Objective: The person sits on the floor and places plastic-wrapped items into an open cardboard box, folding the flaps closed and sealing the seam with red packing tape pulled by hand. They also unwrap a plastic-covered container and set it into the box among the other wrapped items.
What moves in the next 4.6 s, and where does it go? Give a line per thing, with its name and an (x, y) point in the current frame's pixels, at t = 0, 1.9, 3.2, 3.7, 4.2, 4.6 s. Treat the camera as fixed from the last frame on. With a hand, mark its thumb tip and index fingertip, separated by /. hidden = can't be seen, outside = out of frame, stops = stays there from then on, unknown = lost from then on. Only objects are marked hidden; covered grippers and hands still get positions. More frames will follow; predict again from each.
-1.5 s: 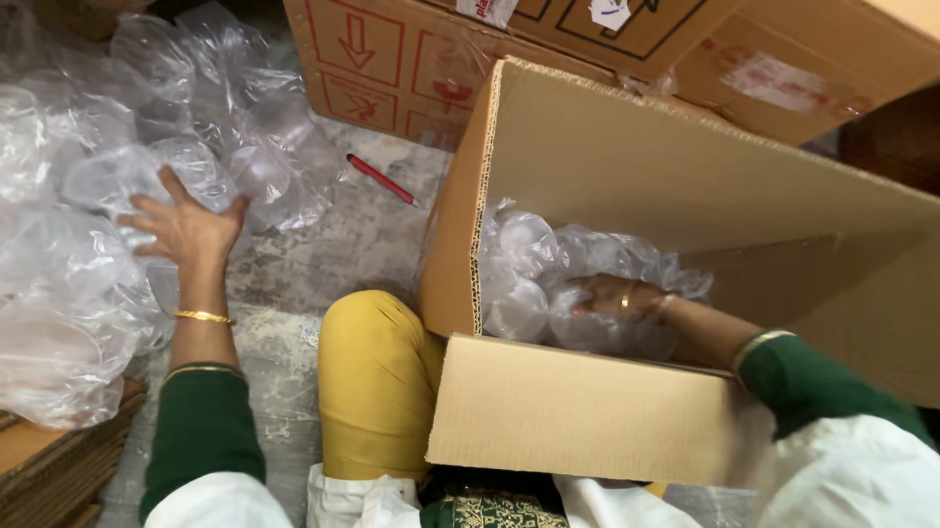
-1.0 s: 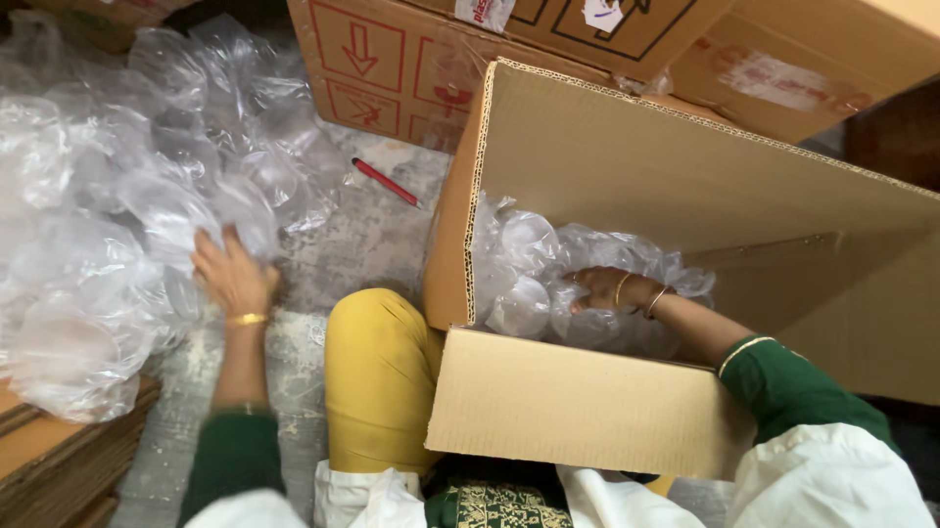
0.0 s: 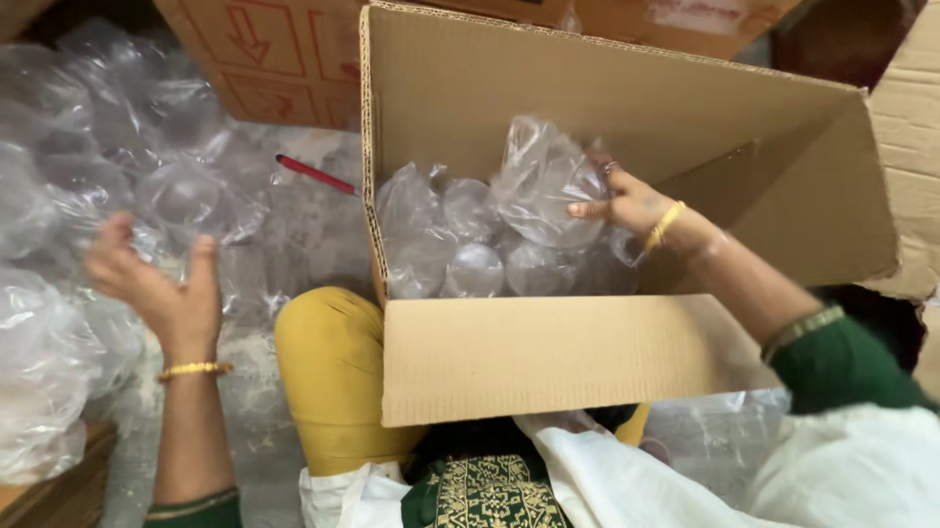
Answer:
plastic-wrapped clear container: (546, 185) (529, 220) stops
plastic-wrapped clear container: (32, 384) hidden (581, 220) stops
plastic-wrapped clear container: hidden hidden hidden (649, 387) (932, 401) (626, 265)
right hand: (564, 212)/(576, 162) (573, 252)/(568, 224) (643, 223)/(655, 202) (614, 400)/(656, 354) (809, 385)/(888, 371) (638, 300)/(605, 245)

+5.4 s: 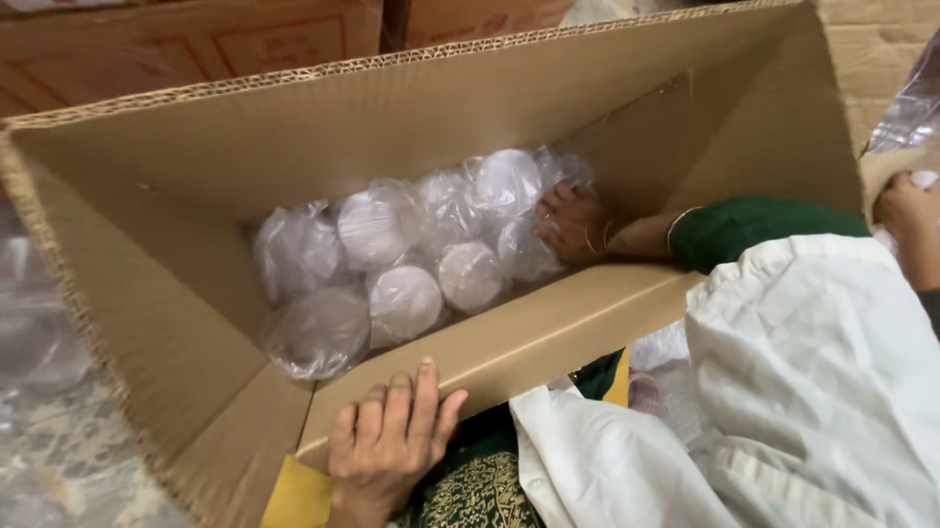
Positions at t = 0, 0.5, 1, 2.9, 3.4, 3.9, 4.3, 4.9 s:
plastic-wrapped clear container: (566, 198) (625, 250) (625, 250) (625, 250) hidden hidden hidden hidden
plastic-wrapped clear container: (669, 329) (669, 329) (639, 306) (506, 182) (563, 183) stops
plastic-wrapped clear container: (823, 341) (823, 341) (823, 341) (823, 341) (777, 335) (732, 319) (789, 280) (442, 223)
plastic-wrapped clear container: hidden hidden hidden hidden hidden hidden (146, 512) (278, 216)
left hand: (452, 385)/(420, 360) (425, 359)/(391, 333) (409, 346)/(377, 324) (375, 411)/(348, 387) unknown
right hand: (538, 236)/(540, 212) (625, 223)/(645, 197) (601, 342)/(619, 292) (517, 213)/(498, 172) (737, 302)/(803, 286) (675, 312)/(715, 313) (747, 255)/(814, 261) (445, 292)/(411, 231)

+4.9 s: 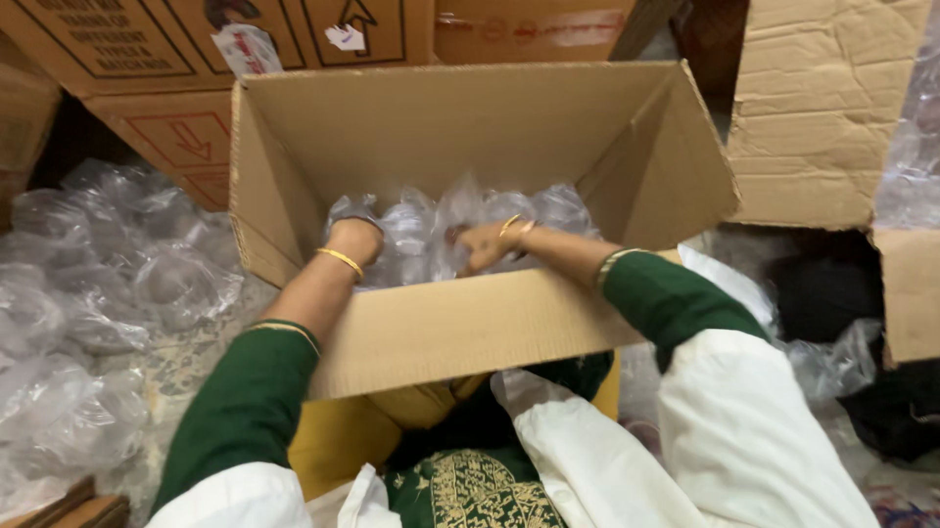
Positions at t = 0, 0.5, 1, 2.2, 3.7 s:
plastic-wrapped clear container: (461, 227) (437, 249) (437, 249) (437, 249) hidden
plastic-wrapped clear container: (357, 227) (351, 248) (306, 275) (361, 261) (361, 261)
plastic-wrapped clear container: (830, 364) (830, 364) (832, 358) (769, 311) hidden
plastic-wrapped clear container: (76, 418) hidden hidden hidden (143, 397)
left hand: (372, 256)/(371, 255) (389, 245)/(398, 224) (348, 239)/(352, 213) (335, 243)/(335, 236) (220, 400)/(131, 403)
right hand: (460, 286)/(443, 241) (436, 258)/(426, 217) (778, 336)/(825, 323) (764, 337)/(771, 280) (374, 302)/(330, 246)

